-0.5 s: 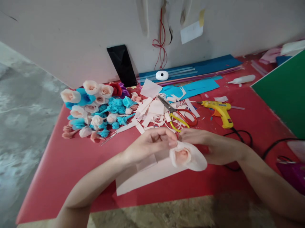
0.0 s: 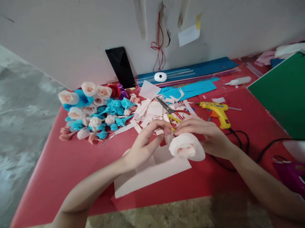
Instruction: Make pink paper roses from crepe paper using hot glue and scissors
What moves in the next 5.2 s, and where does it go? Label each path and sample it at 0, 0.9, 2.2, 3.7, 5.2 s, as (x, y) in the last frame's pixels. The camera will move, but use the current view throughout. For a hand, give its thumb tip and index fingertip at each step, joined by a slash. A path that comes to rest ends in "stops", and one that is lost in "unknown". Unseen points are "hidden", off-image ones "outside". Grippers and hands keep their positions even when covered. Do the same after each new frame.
pale pink crepe paper rose: (186, 148) (175, 131) (187, 140) (176, 155) (179, 153)
left hand: (165, 134)/(173, 130) (165, 130)/(166, 133) (168, 140)/(171, 140) (178, 154)/(182, 147) (167, 137)/(176, 135)
right hand: (183, 142)/(178, 139) (182, 143)/(179, 131) (183, 139)/(186, 131) (175, 148)/(172, 142) (184, 146)/(174, 149)

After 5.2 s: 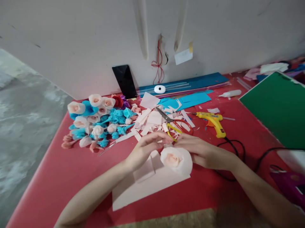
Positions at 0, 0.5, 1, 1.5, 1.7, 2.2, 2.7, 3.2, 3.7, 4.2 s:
pale pink crepe paper rose: (176, 161) (174, 154) (169, 151) (161, 135) (159, 133) (153, 130) (152, 131) (152, 144) stops
scissors with yellow and red handles: (171, 122) (171, 122) (171, 122) (171, 122) (171, 122) (173, 122) (182, 116) (191, 128) (179, 158) (180, 159)
left hand: (165, 145)/(173, 144) (175, 163)/(175, 157) (170, 156)/(168, 145) (164, 142)/(162, 134) (163, 140)/(159, 131) (161, 141)/(158, 133) (161, 141)/(159, 134) (159, 142)/(151, 134) (158, 141)/(150, 138) (159, 142)/(152, 138)

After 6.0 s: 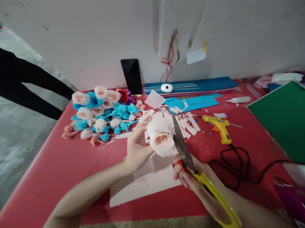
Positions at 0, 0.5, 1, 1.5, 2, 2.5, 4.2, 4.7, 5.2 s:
pale pink crepe paper rose: (161, 135) (166, 142) (167, 142) (166, 142) (163, 136) (165, 136) (165, 137) (164, 133) (168, 138)
scissors with yellow and red handles: (188, 161) (190, 162) (192, 163) (192, 164) (196, 159) (192, 161) (197, 160) stops
left hand: (166, 140)/(159, 131) (169, 145)/(163, 136) (168, 146)/(164, 137) (169, 144)/(165, 137) (167, 139)/(162, 135) (164, 138)/(165, 132) (164, 138)/(165, 136) (163, 135)/(160, 131) (163, 139)/(163, 134)
right hand: (180, 168)/(175, 167) (181, 167)/(175, 169) (183, 169)/(176, 170) (183, 171)/(179, 169) (185, 167)/(180, 167) (183, 168)/(177, 166) (185, 167)/(181, 167) unknown

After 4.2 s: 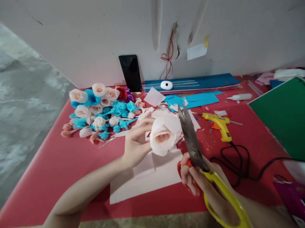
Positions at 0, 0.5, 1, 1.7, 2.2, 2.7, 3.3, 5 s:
left hand: (163, 136)/(164, 134) (162, 133)/(159, 128) (162, 137)/(162, 132) (168, 144)/(162, 134) (159, 131)/(160, 127) (159, 131)/(162, 127) (161, 135)/(163, 132) (155, 133)/(161, 129)

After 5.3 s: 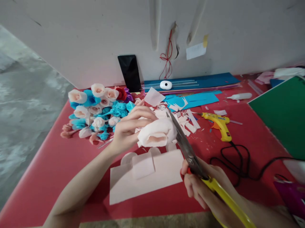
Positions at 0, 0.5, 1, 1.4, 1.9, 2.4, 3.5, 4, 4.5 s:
pale pink crepe paper rose: (157, 134) (153, 135) (154, 140) (154, 140) (150, 140) (151, 141) (153, 143) stops
scissors with yellow and red handles: (193, 163) (193, 164) (192, 168) (192, 168) (194, 165) hidden hidden (192, 167) (191, 171)
left hand: (154, 133)/(159, 131) (149, 136)/(156, 132) (145, 139)/(157, 135) (148, 140)/(157, 138) (142, 141)/(151, 139) (130, 141)/(153, 138) (139, 143)/(155, 139) (143, 144)/(153, 141) (133, 143)/(153, 143)
right hand: (183, 168)/(183, 176) (186, 171)/(180, 176) (184, 176)/(179, 178) (182, 174)/(180, 177) (185, 171)/(183, 176) unknown

